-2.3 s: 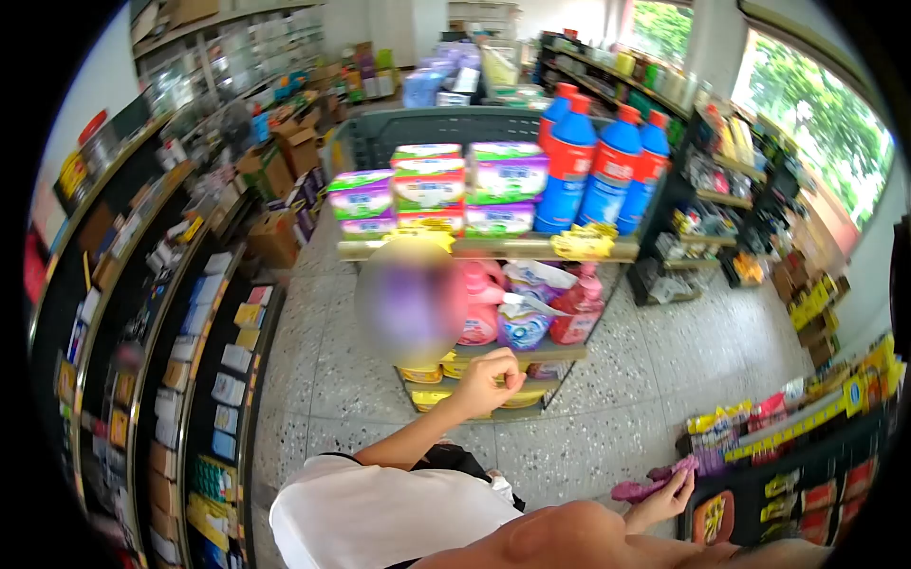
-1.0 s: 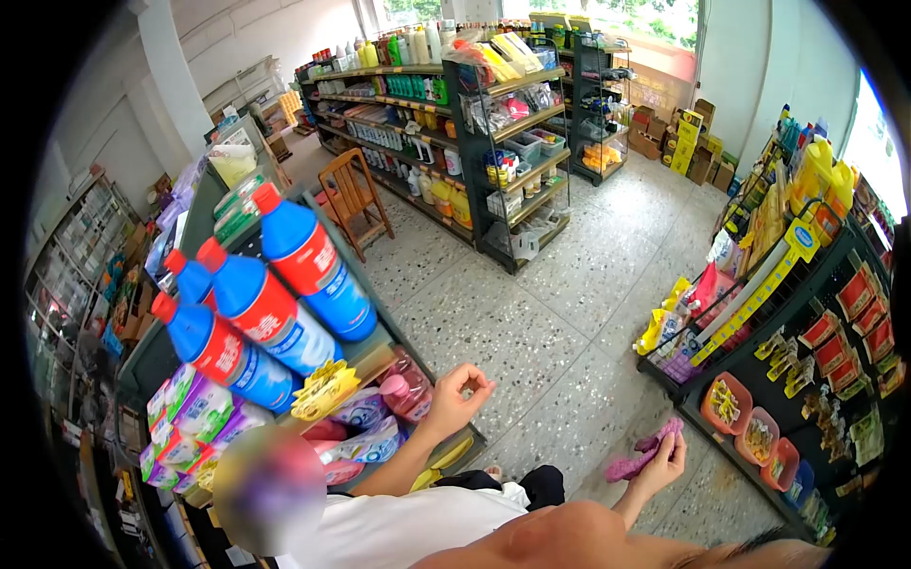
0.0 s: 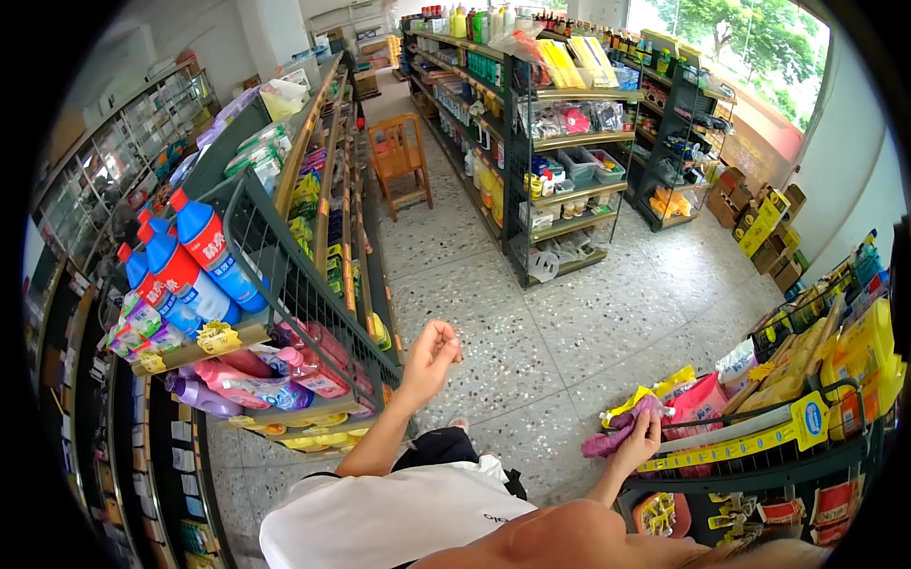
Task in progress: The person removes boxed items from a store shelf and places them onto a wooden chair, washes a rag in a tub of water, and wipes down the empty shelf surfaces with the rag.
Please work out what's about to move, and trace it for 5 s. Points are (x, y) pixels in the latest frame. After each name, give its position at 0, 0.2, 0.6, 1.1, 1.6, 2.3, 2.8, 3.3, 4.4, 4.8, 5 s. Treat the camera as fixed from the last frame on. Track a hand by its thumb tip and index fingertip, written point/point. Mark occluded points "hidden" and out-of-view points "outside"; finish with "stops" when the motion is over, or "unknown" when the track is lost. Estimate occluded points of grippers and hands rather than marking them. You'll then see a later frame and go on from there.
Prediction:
pink rag: (621, 428) (627, 425) (629, 421) (585, 302) (519, 212) (482, 181) (492, 149) (487, 129) (465, 90) (460, 91) (455, 87)
left hand: (456, 340)/(452, 339) (461, 333)/(458, 335) (476, 311)/(474, 315) (429, 227)/(428, 235) (385, 181)/(383, 185) (360, 172)/(361, 179) (392, 133)/(392, 137) (402, 118)/(402, 122) (398, 86)/(399, 90) stops
right hand: (648, 411)/(644, 407) (656, 404)/(651, 401) (662, 403)/(660, 396) (610, 281)/(605, 280) (534, 194)/(531, 195) (489, 166)/(488, 168) (498, 135)/(497, 137) (492, 117)/(490, 119) (468, 81)/(468, 83) (464, 84)/(463, 86) (458, 80)/(457, 82)

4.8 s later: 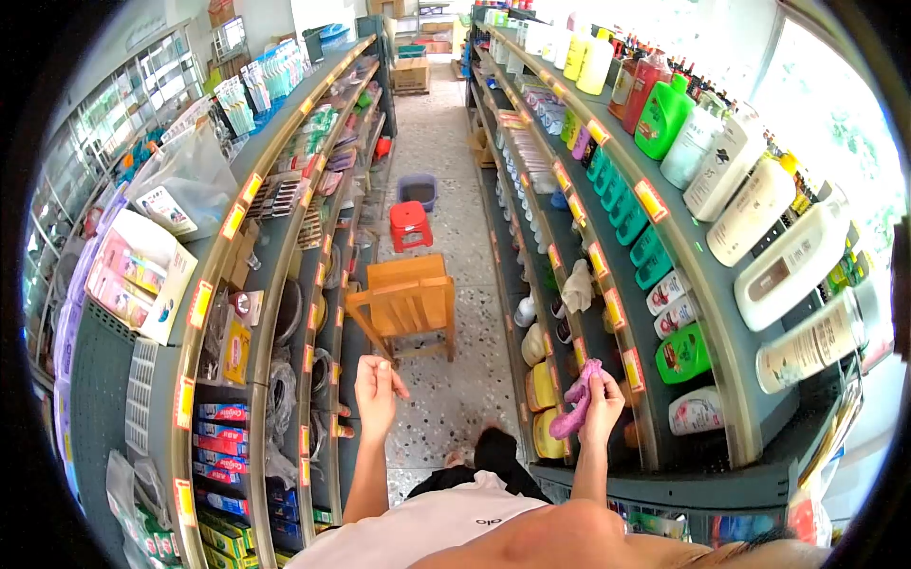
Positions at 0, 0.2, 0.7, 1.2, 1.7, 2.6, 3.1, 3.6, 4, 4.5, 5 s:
pink rag: (576, 400) (568, 358) (574, 253) (579, 217) (546, 172) (479, 118) (473, 99) (484, 79) (483, 74) (465, 60) (464, 58)
left hand: (382, 361)/(387, 367) (376, 327)/(383, 333) (425, 204)/(432, 210) (474, 158)/(478, 163) (462, 129)/(467, 134) (401, 112)/(405, 115) (406, 95)/(410, 98) (432, 64)/(434, 67) (430, 63)/(432, 66) (416, 51)/(418, 54) (419, 49)/(421, 51)
right hand: (596, 373)/(590, 371) (584, 331)/(579, 331) (587, 231)/(583, 229) (589, 200)/(586, 199) (553, 159)/(550, 159) (481, 108)/(480, 109) (474, 91)/(473, 92) (487, 73)/(486, 74) (487, 68)/(486, 69) (469, 54)/(468, 55) (468, 54)/(467, 54)

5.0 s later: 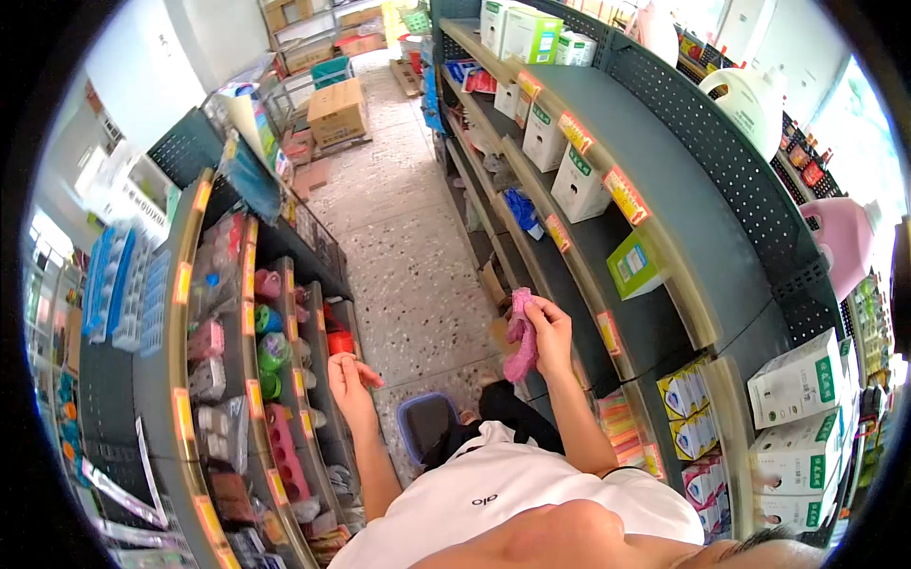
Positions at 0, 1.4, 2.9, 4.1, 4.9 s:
pink rag: (520, 336) (496, 157) (528, 211) (549, 255) (552, 259)
left hand: (342, 357)/(354, 358) (398, 132)/(404, 138) (503, 72)/(502, 70) (532, 42)/(498, 14) (535, 35)/(499, 3)
right hand: (528, 304)/(523, 299) (504, 140)/(501, 142) (555, 211)/(558, 210) (583, 255)/(591, 258) (584, 262)/(591, 263)

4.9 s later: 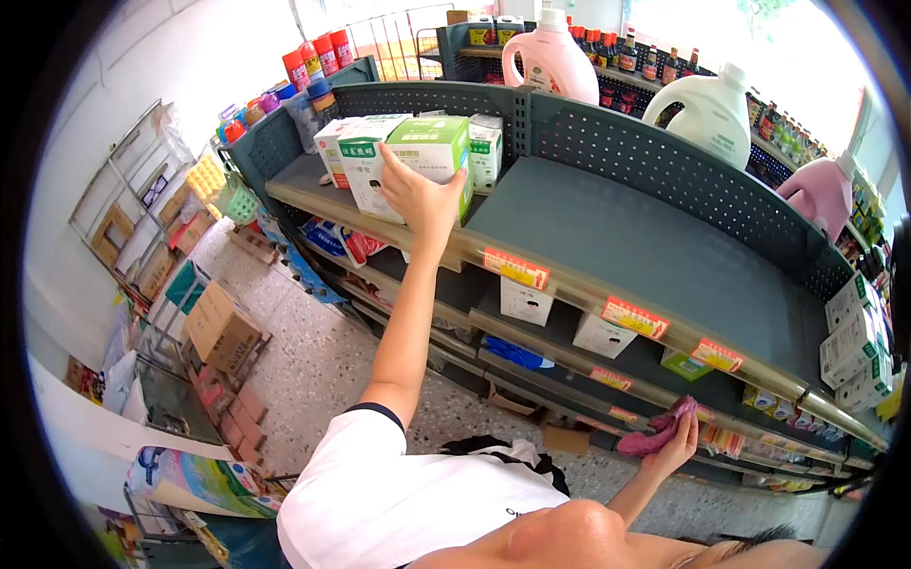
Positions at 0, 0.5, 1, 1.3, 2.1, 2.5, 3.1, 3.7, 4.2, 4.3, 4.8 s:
pink rag: (656, 430) (668, 419) (655, 378) (672, 356) (604, 258) (587, 248) (575, 246) (711, 433) outside outside outside
white bulb box with lime-green top: (431, 165) (434, 137) (551, 166) (557, 168) (533, 168) (529, 165) (533, 156) (760, 318) outside outside outside
white bulb box with dark green labels: (370, 166) (370, 166) (370, 166) (370, 166) (378, 162) (374, 160) (360, 149) (533, 145) (781, 438) (782, 470) (757, 547)
left hand: (460, 173)/(378, 146) (470, 153)/(371, 122) (576, 180)/(489, 120) (589, 189)/(496, 126) (393, 173)/(325, 154) (397, 177)/(331, 155) (379, 170)/(314, 148) (536, 193)/(450, 98) (758, 496)/(793, 384) (759, 523)/(799, 428) outside/(784, 524)
right hand: (689, 415)/(690, 407) (694, 404)/(692, 395) (674, 362)/(672, 355) (693, 336)/(689, 330) (586, 208)/(632, 156) (545, 204)/(607, 142) (544, 192)/(591, 143) (738, 367)/(796, 334) outside unknown

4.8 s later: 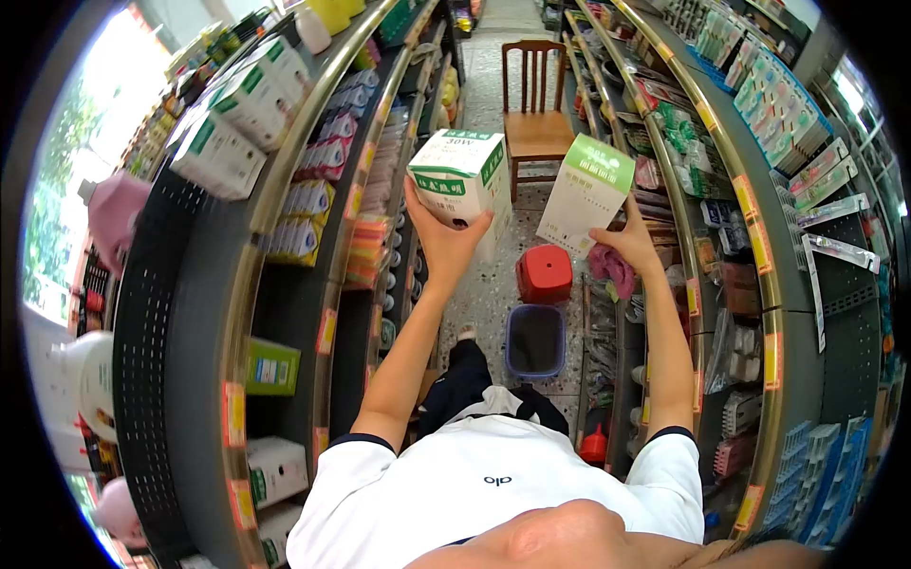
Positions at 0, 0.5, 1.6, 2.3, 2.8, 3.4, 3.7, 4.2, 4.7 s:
pink rag: (611, 270) (571, 193) (566, 105) (556, 112) (577, 154) (563, 179) (555, 198) (547, 270) (540, 282)
white bulb box with lime-green top: (585, 195) (567, 154) (554, 107) (545, 125) (546, 130) (542, 132) (538, 146) (532, 145) (525, 140)
white bulb box with dark green labels: (461, 185) (480, 123) (519, 87) (519, 115) (519, 127) (514, 125) (510, 138) (503, 138) (507, 129)
wooden chair: (538, 128) (538, 128) (538, 128) (538, 128) (534, 132) (530, 145) (524, 163) (521, 173) (521, 177)
red plastic stool: (544, 273) (544, 273) (544, 273) (544, 273) (544, 273) (544, 273) (544, 273) (553, 282) (552, 294)
left hand: (488, 215)/(410, 178) (487, 126)/(441, 99) (529, 78)/(505, 68) (530, 107)/(510, 99) (513, 144)/(500, 143) (501, 158)/(493, 161) (488, 182)/(480, 184) (486, 180)/(476, 183) (509, 185)/(516, 195)
right hand: (592, 232)/(619, 182) (559, 164)/(587, 142) (554, 95)/(570, 88) (548, 110)/(552, 97) (571, 146)/(579, 145) (558, 165)/(570, 168) (552, 184)/(564, 186) (550, 257)/(558, 260) (545, 269)/(554, 272)

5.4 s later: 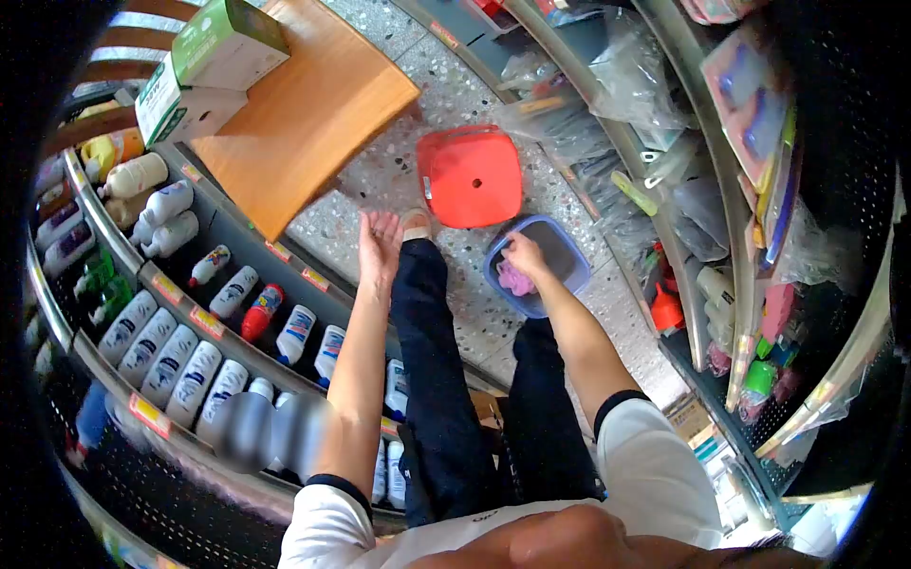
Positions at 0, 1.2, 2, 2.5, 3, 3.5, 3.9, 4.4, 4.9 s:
pink rag: (514, 277) (604, 289) (586, 275) (610, 330) (618, 356) (614, 353) (570, 277) (524, 220) (586, 305)
wooden chair: (292, 117) (292, 117) (292, 117) (292, 117) (292, 117) (292, 117) (292, 117) (303, 121) (343, 129)
red plastic stool: (470, 176) (470, 176) (470, 176) (470, 176) (470, 176) (470, 176) (470, 176) (467, 166) (528, 263)
blue plastic tub: (538, 265) (538, 265) (542, 287) (572, 336) (584, 351) (583, 359) stops
left hand: (360, 213)/(376, 210) (515, 333)/(514, 332) (508, 307)/(508, 311) (543, 355)/(544, 359) (560, 371)/(559, 372) (568, 371)/(563, 369) (495, 296)/(491, 288) (298, 163)/(309, 149) (366, 208)/(369, 191)
right hand: (502, 251)/(507, 236) (592, 274)/(590, 256) (572, 260)/(576, 253) (598, 315)/(602, 311) (611, 342)/(613, 338) (605, 342)/(608, 335) (556, 263)/(558, 246) (503, 200)/(507, 189) (563, 292)/(566, 271)

